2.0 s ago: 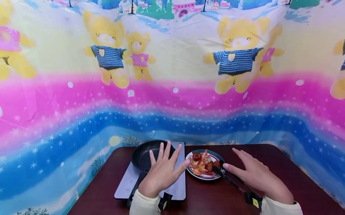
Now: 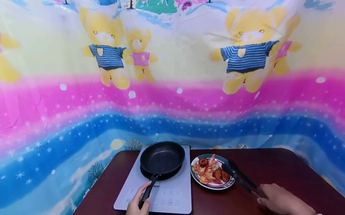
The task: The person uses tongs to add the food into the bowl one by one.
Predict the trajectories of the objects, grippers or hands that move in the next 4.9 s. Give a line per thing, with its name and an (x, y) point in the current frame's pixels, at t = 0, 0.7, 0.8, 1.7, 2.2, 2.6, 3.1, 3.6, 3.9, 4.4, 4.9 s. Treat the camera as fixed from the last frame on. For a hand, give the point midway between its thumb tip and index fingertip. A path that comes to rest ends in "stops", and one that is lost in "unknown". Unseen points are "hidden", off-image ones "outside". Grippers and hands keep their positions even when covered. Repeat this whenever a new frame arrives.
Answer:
black tongs: (246, 181) (234, 171) (235, 174) (232, 181) (234, 179) (231, 173) (211, 165) (195, 166) (194, 168) (196, 172) (213, 174)
orange shrimp with red tail: hidden hidden hidden hidden (212, 177) (209, 170) (188, 162) (174, 162) (174, 164) (168, 165) (168, 165)
left hand: (151, 192) (152, 195) (153, 195) (155, 195) stops
right hand: (259, 200) (245, 179) (246, 180) (241, 186) (243, 183) (241, 178) (220, 171) (202, 171) (202, 173) (205, 176) (223, 179)

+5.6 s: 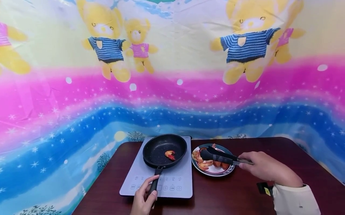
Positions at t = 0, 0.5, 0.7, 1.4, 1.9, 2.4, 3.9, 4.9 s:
black tongs: (229, 159) (228, 168) (224, 169) (227, 164) (226, 166) (223, 166) (222, 164) (214, 147)
orange shrimp with red tail: hidden hidden hidden hidden hidden (206, 168) (206, 168) (191, 141)
right hand: (240, 165) (238, 173) (233, 174) (236, 171) (235, 171) (232, 171) (230, 168) (222, 152)

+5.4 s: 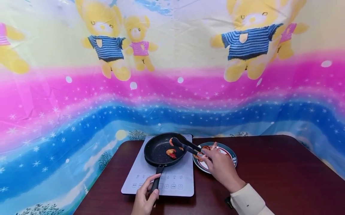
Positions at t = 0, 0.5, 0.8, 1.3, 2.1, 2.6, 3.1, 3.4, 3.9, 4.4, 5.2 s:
black tongs: (194, 150) (195, 153) (195, 153) (200, 153) (227, 146) (232, 152) (232, 158) (230, 159) (228, 159) stops
orange shrimp with red tail: (172, 142) (173, 146) (173, 148) (178, 152) stops
right hand: (204, 155) (202, 157) (203, 158) (208, 158) (235, 151) (240, 158) (240, 163) (238, 163) (235, 164) (235, 165) (236, 161)

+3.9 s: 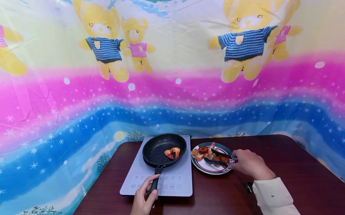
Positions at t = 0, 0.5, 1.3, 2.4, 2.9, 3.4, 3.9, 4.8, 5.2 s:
black tongs: (226, 159) (226, 158) (225, 156) (213, 147) (193, 155) (189, 160) (187, 164) (202, 155) (211, 149)
round pale roasted garlic slice: (210, 156) (209, 155) (208, 153) (192, 137) (173, 148) (168, 152) (166, 157) (159, 155) (159, 155)
right hand: (233, 164) (232, 164) (234, 161) (220, 151) (202, 160) (197, 165) (195, 169) (205, 160) (218, 153)

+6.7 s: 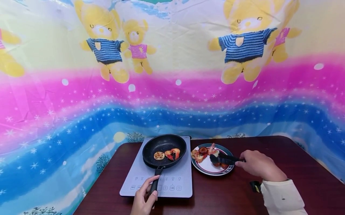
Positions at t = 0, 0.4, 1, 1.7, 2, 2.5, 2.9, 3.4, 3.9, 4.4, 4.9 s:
black tongs: (232, 159) (231, 161) (227, 162) (228, 166) (226, 166) (225, 165) (226, 160) (215, 149) (193, 153) (187, 160) (186, 164)
brown meat piece: (216, 163) (215, 163) (211, 165) (211, 165) (211, 165) (213, 167) (212, 164) (199, 149) (175, 148) (169, 152) (165, 155)
right hand: (240, 165) (238, 165) (235, 167) (236, 169) (234, 172) (234, 170) (234, 167) (223, 156) (200, 159) (195, 168) (194, 171)

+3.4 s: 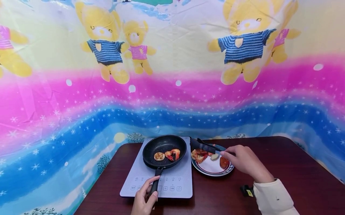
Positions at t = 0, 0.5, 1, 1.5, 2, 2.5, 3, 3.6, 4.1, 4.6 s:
black tongs: (215, 149) (193, 153) (187, 160) (187, 164) (187, 163) (197, 152) (219, 148) (211, 155) (212, 158) (222, 162)
brown meat piece: (199, 149) (175, 148) (169, 152) (166, 155) (166, 157) stops
right hand: (223, 156) (200, 159) (195, 168) (194, 171) (194, 172) (206, 158) (227, 154) (217, 160) (219, 163) (228, 164)

